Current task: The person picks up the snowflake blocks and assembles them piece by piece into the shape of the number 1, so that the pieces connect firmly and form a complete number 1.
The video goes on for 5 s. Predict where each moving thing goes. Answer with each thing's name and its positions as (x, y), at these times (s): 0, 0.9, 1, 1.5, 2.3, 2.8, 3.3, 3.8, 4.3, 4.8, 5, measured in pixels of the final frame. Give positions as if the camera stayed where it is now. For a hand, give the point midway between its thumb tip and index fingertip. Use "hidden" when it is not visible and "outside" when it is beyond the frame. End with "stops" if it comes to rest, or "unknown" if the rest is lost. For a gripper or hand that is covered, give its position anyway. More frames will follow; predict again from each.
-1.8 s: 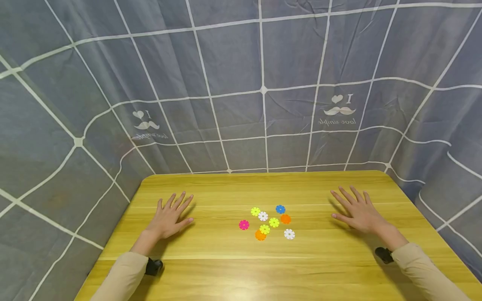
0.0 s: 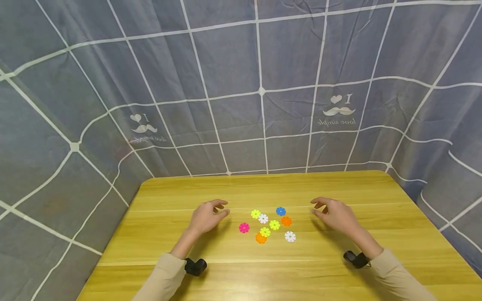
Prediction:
pink snowflake block: (244, 227) (244, 227) (244, 227) (244, 227) (244, 226) (243, 226) (244, 225) (247, 216) (253, 213) (258, 214) (261, 213)
white snowflake block: (290, 237) (290, 237) (290, 237) (290, 237) (289, 235) (290, 234) (290, 231) (286, 216) (278, 210) (271, 208) (270, 208)
left hand: (226, 208) (240, 222) (242, 224) (243, 227) (243, 227) (243, 227) (243, 225) (245, 216) (250, 214) (255, 213) (258, 213)
right hand: (309, 207) (290, 219) (288, 222) (287, 234) (287, 238) (288, 237) (287, 231) (282, 215) (276, 209) (269, 207) (269, 206)

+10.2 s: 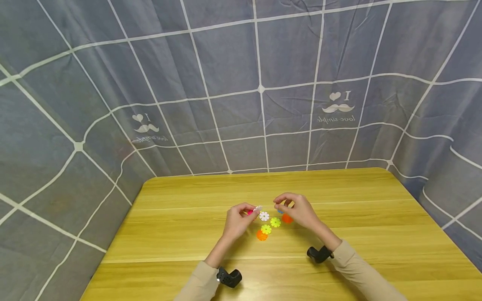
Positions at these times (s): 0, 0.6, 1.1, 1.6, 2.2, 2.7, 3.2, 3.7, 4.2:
orange snowflake block: (287, 218) (287, 218) (287, 218) (286, 218) (286, 219) (285, 218) (281, 215) (273, 209) (268, 204)
right hand: (272, 206) (283, 213) (283, 218) (284, 221) (284, 221) (285, 218) (281, 215) (274, 209) (267, 203)

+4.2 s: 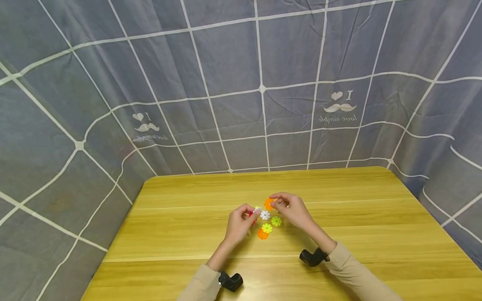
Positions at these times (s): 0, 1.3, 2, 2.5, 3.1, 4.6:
white snowflake block: (257, 212) (260, 213) (263, 214) (265, 215) (265, 213) (247, 214)
orange snowflake block: (270, 204) (267, 208) (269, 209) (271, 210) (272, 209) (255, 208)
right hand: (268, 202) (267, 207) (268, 207) (270, 208) (272, 207) (279, 206)

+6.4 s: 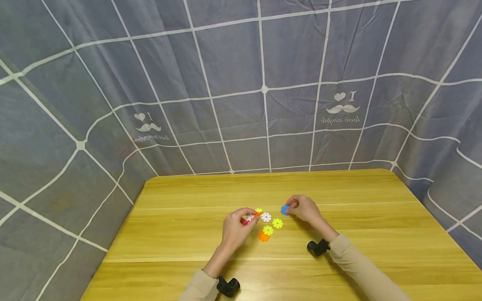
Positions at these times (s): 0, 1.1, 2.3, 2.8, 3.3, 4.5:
pink snowflake block: (246, 222) hidden (247, 224) hidden hidden (253, 231)
blue snowflake block: (285, 210) (271, 204) (264, 207) (266, 208) (264, 207) (257, 207)
right hand: (284, 209) (270, 202) (263, 206) (267, 207) (264, 205) (273, 204)

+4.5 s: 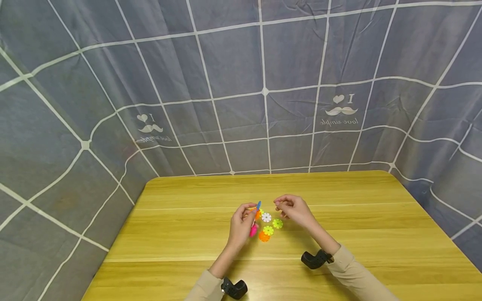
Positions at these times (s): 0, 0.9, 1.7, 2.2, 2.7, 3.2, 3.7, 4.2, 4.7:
orange snowflake block: (258, 215) (254, 214) (248, 213) (248, 215) (251, 220) (252, 222) (255, 223) (256, 222) (253, 219)
yellow snowflake block: (277, 223) (277, 223) (277, 223) (279, 223) (277, 219) (272, 212) (269, 205) stops
right hand: (274, 204) (277, 212) (275, 224) (276, 222) (275, 216) (272, 211) (269, 203) stops

